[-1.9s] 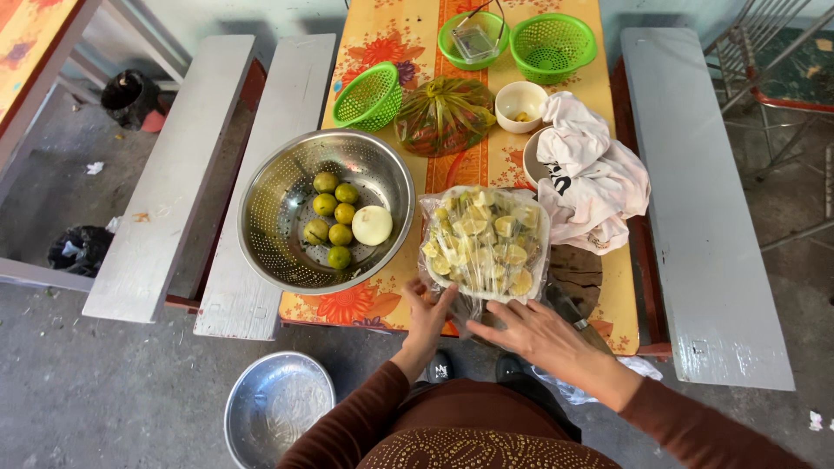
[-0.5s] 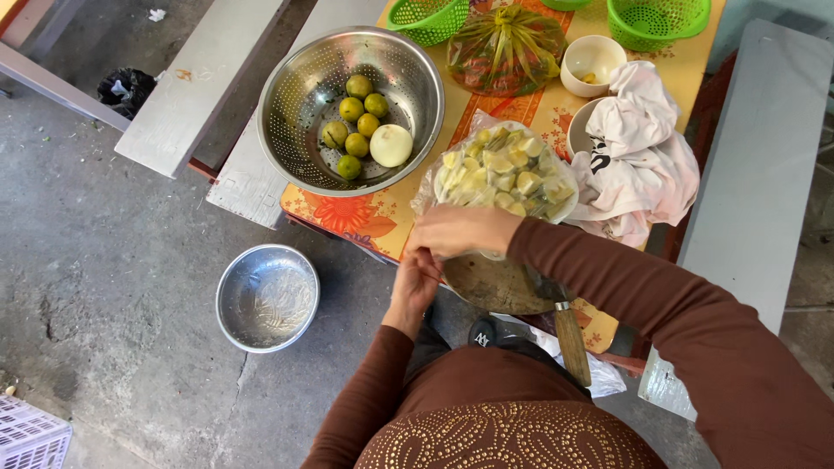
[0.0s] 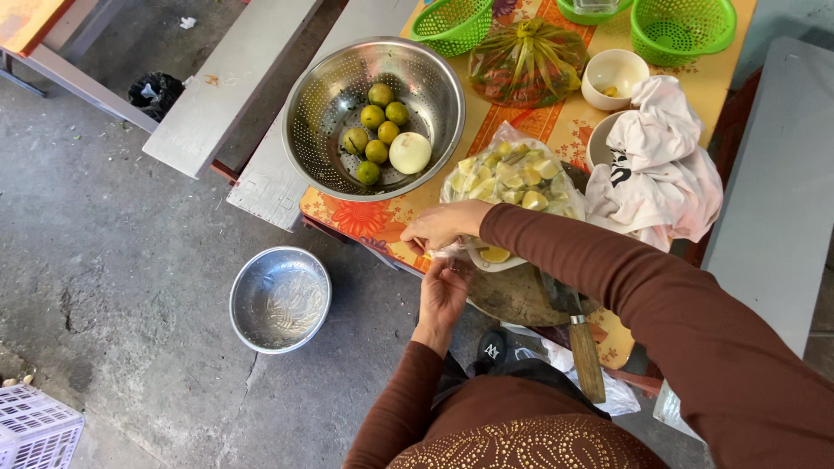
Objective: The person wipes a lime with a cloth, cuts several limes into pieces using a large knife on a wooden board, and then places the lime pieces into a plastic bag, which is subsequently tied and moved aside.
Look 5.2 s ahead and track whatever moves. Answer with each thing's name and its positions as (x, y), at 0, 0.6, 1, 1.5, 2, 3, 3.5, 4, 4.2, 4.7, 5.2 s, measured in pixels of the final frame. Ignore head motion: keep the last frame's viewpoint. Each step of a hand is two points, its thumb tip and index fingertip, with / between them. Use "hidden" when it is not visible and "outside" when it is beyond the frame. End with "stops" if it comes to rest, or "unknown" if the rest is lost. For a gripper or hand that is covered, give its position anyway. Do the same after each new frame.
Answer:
white tray of lime pieces in clear plastic bag: (511, 189) (506, 187) (506, 188) (509, 194) (511, 195) (505, 198) (509, 196) (501, 211) (493, 209) (494, 207) (502, 203)
left hand: (452, 256)/(444, 252) (436, 239)/(431, 250) (433, 239)/(429, 243) (441, 239)/(442, 232) (431, 241)/(445, 238) (435, 244)/(440, 237) (429, 273)/(427, 246) (442, 230)/(452, 236) (432, 219)/(439, 230) (434, 251)/(440, 239) (449, 238)/(441, 230)
right hand: (428, 249)/(425, 255) (431, 237)/(411, 230) (444, 229)/(423, 233) (434, 221)/(429, 216) (459, 236)/(458, 235) (450, 249)/(426, 209) (449, 208)/(438, 206) (412, 239)/(412, 242) (417, 254)/(414, 251) (439, 239)/(454, 237) (445, 251)/(451, 247)

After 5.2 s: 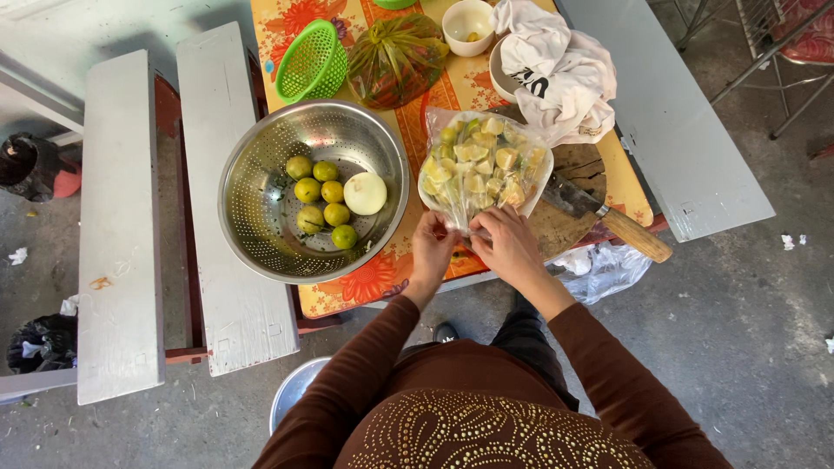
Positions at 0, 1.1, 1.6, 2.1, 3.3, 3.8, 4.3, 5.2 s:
left hand: (461, 229)/(451, 228) (448, 234)/(439, 232) (448, 231)/(441, 235) (459, 234)/(455, 219) (460, 230)/(445, 225) (460, 224)/(444, 224) (450, 226)/(450, 234) (441, 220)/(440, 225)
right hand: (471, 239)/(474, 232) (492, 215)/(488, 208) (489, 219)/(492, 217) (460, 229)/(462, 224) (455, 219)/(448, 210) (467, 233)/(463, 225) (462, 222)/(444, 211) (449, 214)/(448, 216)

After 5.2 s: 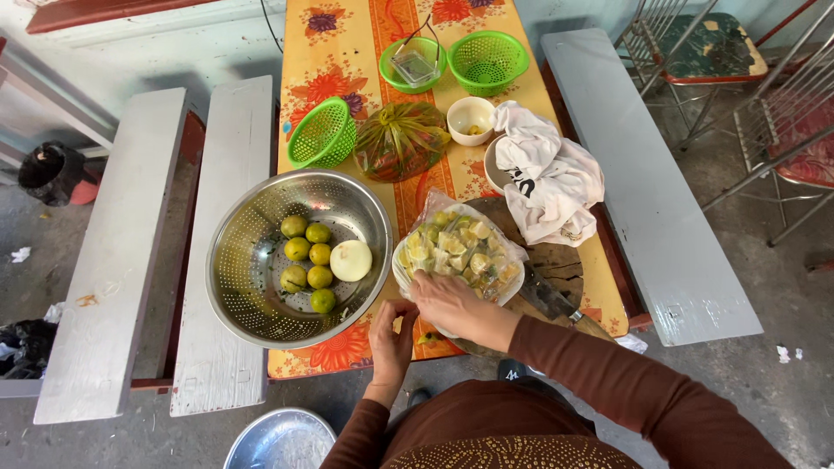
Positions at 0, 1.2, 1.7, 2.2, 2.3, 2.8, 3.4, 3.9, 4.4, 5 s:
white tray of lime pieces in clear plastic bag: (459, 254) (442, 145) (355, 48) (361, 69) stops
green plastic basket: (322, 133) (322, 133) (322, 133) (322, 133) (322, 133) (324, 131) (397, 103) (501, 141) (436, 112) (445, 74)
white cloth with black lettering: (550, 176) (550, 176) (550, 176) (550, 176) (550, 176) (550, 164) (562, 144) (552, 155) (550, 160) (534, 151)
yellow plastic bag of chilies: (400, 139) (400, 139) (400, 139) (400, 139) (400, 139) (400, 139) (400, 139) (400, 139) (400, 139) (408, 124)
left hand: (414, 308)/(413, 314) (411, 190)/(404, 176) (350, 66)/(350, 75) (384, 91)/(375, 92) (360, 97)/(344, 83) (314, 161)/(284, 159) (380, 147)/(345, 131) (460, 184)/(451, 141) (386, 179)/(372, 129) (400, 132)/(386, 118)
right hand: (426, 299)/(425, 300) (542, 80)/(523, 88) (575, 238)/(569, 235) (535, 216)/(531, 215) (533, 204)/(527, 204) (541, 177)/(585, 132) (569, 136)/(586, 130) (484, 178)/(473, 162) (522, 141)/(529, 128) (507, 149)/(533, 117)

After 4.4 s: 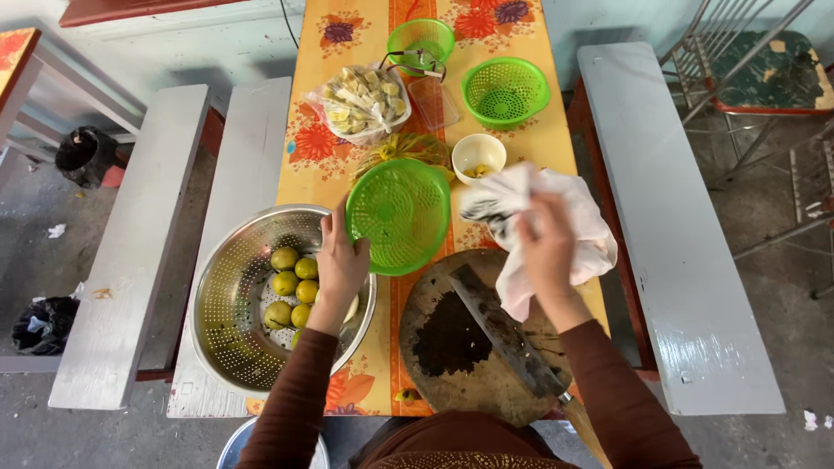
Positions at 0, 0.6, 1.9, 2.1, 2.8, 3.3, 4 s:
green plastic basket: (397, 216) (395, 196) stops
white cloth with black lettering: (547, 234) (536, 212) (538, 215) (538, 215) (540, 214) (553, 219) (540, 244)
large knife with wooden handle: (524, 349) (524, 349) (482, 293) (480, 255) (583, 250) (548, 299) (537, 333)
yellow plastic bag of chilies: (407, 151) (401, 158) (383, 300) (400, 290) (416, 228) stops
left hand: (363, 245)/(351, 194) (396, 175)/(383, 157) (339, 252)/(338, 242) (369, 252)/(362, 243) (536, 244)/(530, 231) (569, 262)/(570, 226) (543, 357)/(546, 314)
right hand: (514, 217)/(522, 206) (505, 211)/(536, 179) (488, 313)/(497, 310) (507, 293)/(514, 289) (598, 311)/(610, 291) (579, 345)/(577, 320) (556, 387)/(540, 358)

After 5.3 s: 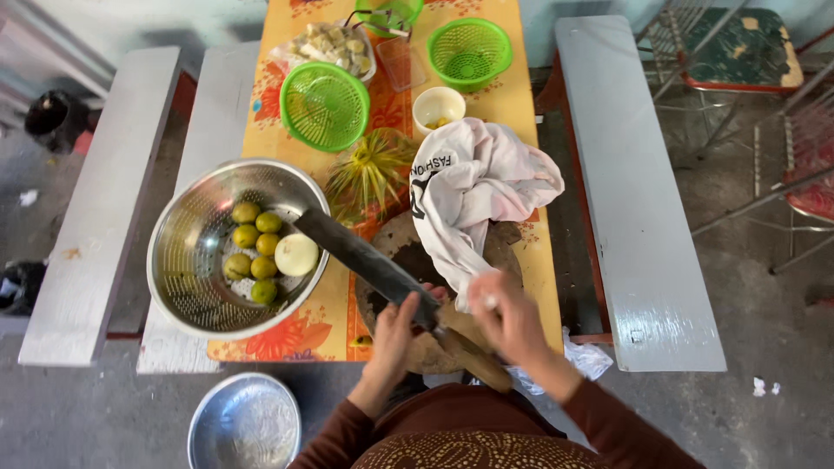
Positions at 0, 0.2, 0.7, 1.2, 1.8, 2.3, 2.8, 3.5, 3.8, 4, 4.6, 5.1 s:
white cloth with black lettering: (480, 193) (483, 184) (472, 207) (465, 219) (478, 231) (490, 276) (455, 314) (560, 189) (531, 133) (508, 88) (483, 143) (485, 140)
large knife with wooden handle: (388, 283) (351, 291) (243, 286) (213, 277) (199, 294) (183, 277) (192, 268) (264, 276) (296, 271) (311, 270) (321, 231) (355, 173)
left hand: (418, 294)/(432, 285) (381, 306)/(394, 295) (331, 311)/(348, 325) (322, 307)/(341, 320) (301, 316)/(315, 299) (301, 307)/(311, 285) (307, 302)/(325, 293) (345, 298)/(354, 272) (361, 294)/(367, 269) (359, 298)/(363, 274) (378, 278)/(385, 270) (394, 213)/(393, 183)
right hand: (460, 298)/(462, 288) (438, 268)/(431, 226) (409, 292)/(376, 286) (389, 291)/(366, 286) (407, 258)/(399, 226) (424, 300)/(419, 289) (383, 307)/(380, 297) (540, 138)/(539, 105) unknown

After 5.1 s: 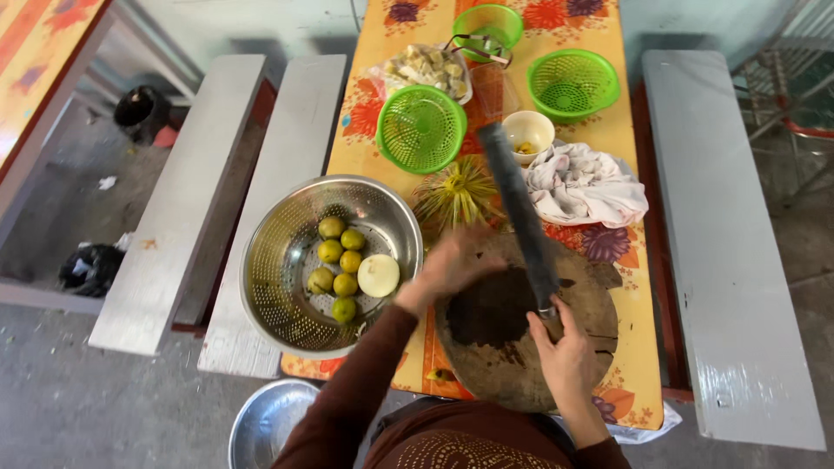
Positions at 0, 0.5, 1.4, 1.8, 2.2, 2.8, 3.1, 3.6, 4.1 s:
large knife with wooden handle: (525, 234) (576, 239) (537, 157) stops
yellow plastic bag of chilies: (459, 198) (467, 208) (460, 207) (462, 197) (465, 201) (457, 193) (472, 179) (468, 192) (461, 199)
left hand: (503, 258)/(500, 226) (467, 203)/(457, 190) (448, 192)/(457, 184) (450, 198)/(455, 186) (454, 193)/(463, 189) (447, 170)/(452, 163) (436, 170)/(434, 149) (423, 207)/(433, 197) (420, 214)/(411, 208)
right hand: (529, 321)/(549, 301) (557, 319)/(581, 311) (463, 191)/(462, 183) (477, 183)/(473, 177) (467, 198)/(470, 199) (471, 203)/(476, 186) (503, 172)/(509, 165) (558, 203)/(557, 192) (529, 178)/(544, 133)

